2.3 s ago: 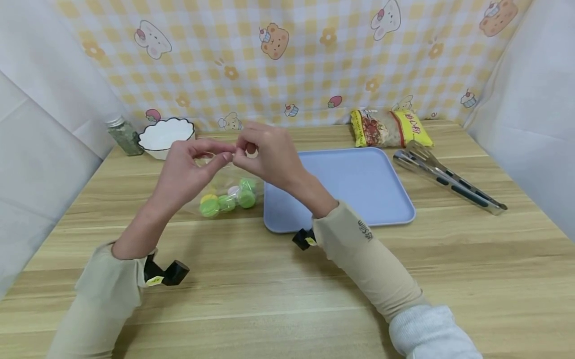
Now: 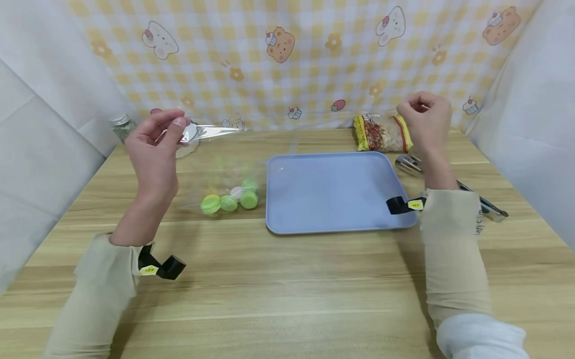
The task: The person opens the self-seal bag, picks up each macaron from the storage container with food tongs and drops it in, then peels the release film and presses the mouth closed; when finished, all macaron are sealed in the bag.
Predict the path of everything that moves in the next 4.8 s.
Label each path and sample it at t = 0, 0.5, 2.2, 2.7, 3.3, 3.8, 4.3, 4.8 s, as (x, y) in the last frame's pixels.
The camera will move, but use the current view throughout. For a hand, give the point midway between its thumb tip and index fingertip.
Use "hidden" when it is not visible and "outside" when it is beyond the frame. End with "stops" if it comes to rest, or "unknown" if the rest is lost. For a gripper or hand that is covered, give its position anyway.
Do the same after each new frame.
thin clear release film strip: (355, 112) (441, 126) (416, 192) (415, 188) (414, 183) hidden hidden hidden
left hand: (176, 113) (174, 113) (181, 117) (174, 113) (174, 113) (174, 112) (170, 108) (163, 122)
right hand: (402, 107) (462, 121) (418, 194) unknown

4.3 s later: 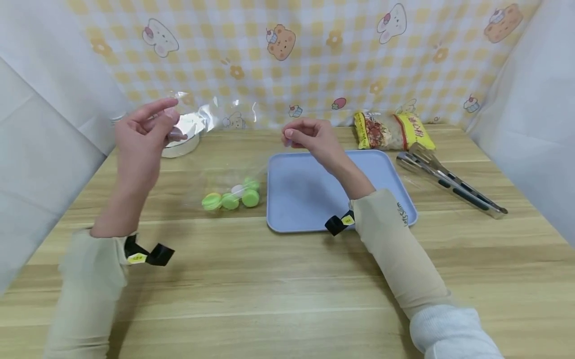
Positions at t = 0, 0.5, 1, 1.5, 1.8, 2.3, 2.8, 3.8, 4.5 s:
left hand: (170, 106) (164, 120) (159, 116) (151, 115) (148, 115) (143, 119) (146, 124) (143, 123) (152, 122)
right hand: (280, 131) (279, 128) (279, 126) (284, 126) (287, 126) (288, 132) (293, 134) (289, 133) (285, 133)

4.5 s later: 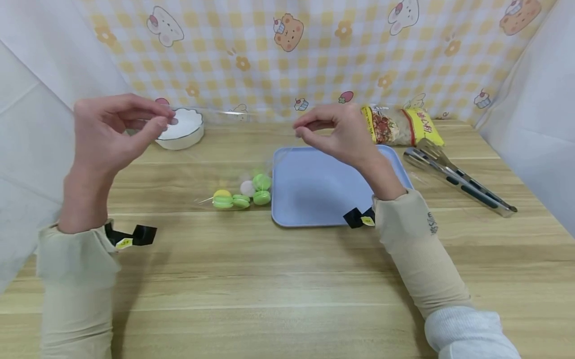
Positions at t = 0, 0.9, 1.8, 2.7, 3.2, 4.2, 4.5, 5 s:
clear self-seal bag with macarons: (234, 162) (233, 161) (237, 164) (232, 173) (233, 183) (197, 197) (211, 204) (216, 180)
left hand: (157, 114) (157, 106) (195, 118) (218, 132) (222, 145) (127, 138) (191, 150) (154, 141)
right hand: (293, 127) (296, 116) (287, 129) (263, 146) (225, 157) (237, 142) (241, 148) (256, 136)

